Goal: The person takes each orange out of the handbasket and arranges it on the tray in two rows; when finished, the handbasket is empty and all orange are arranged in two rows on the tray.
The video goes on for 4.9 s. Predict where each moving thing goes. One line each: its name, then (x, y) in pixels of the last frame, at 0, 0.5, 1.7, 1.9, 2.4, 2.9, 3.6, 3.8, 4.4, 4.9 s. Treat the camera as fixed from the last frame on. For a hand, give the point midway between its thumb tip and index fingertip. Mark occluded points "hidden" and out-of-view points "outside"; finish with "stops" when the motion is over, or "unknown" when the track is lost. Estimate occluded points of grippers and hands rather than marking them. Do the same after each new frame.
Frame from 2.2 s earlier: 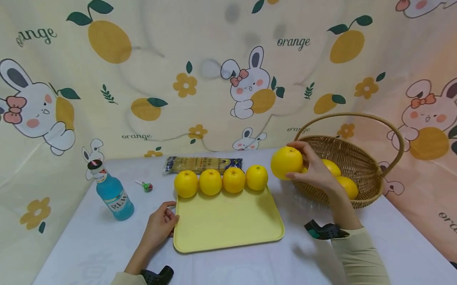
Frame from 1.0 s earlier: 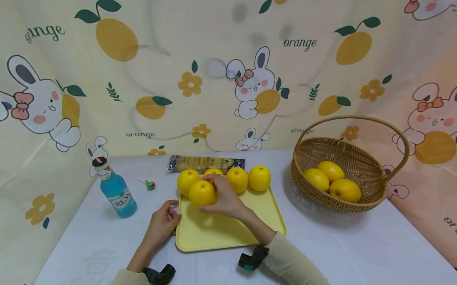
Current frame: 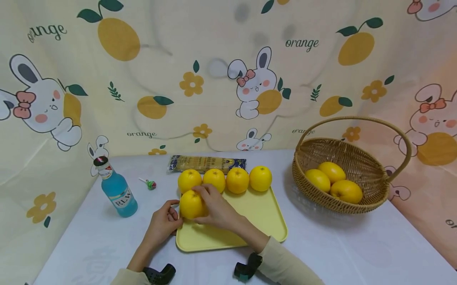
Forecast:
yellow orange: (332, 173) (332, 173) (332, 173) (332, 173) (332, 173) (332, 173) (331, 172) (331, 172) (332, 162) (332, 161)
right hand: (197, 204) (196, 204) (258, 174) (290, 159) (327, 147) (334, 159) (336, 167) (336, 168) (341, 159) (341, 159)

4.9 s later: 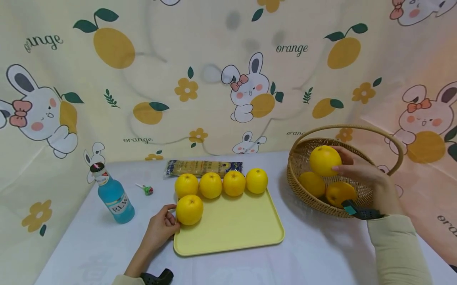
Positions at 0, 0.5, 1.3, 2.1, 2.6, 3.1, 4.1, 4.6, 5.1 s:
yellow orange: (325, 161) (310, 165) (224, 200) (217, 205) stops
right hand: (333, 159) (316, 164) (230, 200) (223, 205) (225, 203) (245, 188) (313, 170) (316, 178) (315, 182)

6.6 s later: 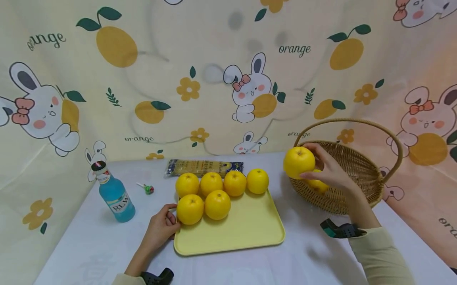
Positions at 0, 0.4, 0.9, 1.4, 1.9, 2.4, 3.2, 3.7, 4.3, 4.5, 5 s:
yellow orange: (299, 162) (269, 176) (247, 197) (244, 202) stops
right hand: (305, 161) (276, 175) (253, 196) (250, 201) (249, 202) (272, 185) (322, 154) (329, 162) (326, 170) (322, 174) (320, 179)

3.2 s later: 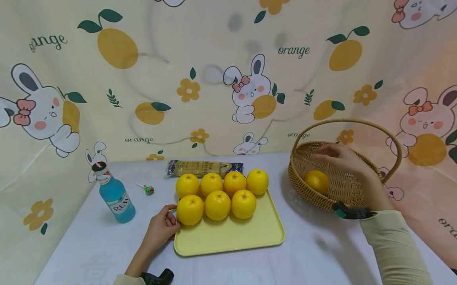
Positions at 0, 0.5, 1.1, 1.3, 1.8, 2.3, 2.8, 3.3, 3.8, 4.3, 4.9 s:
yellow orange: (316, 183) (316, 183) (316, 182) (316, 184) (316, 185) (322, 173) (320, 163) (299, 173) (274, 195) (268, 201) (267, 200)
right hand: (321, 155) (329, 163) (326, 171) (322, 175) (320, 180) (326, 166) (324, 158) (300, 168) (275, 193) (269, 199) (268, 199)

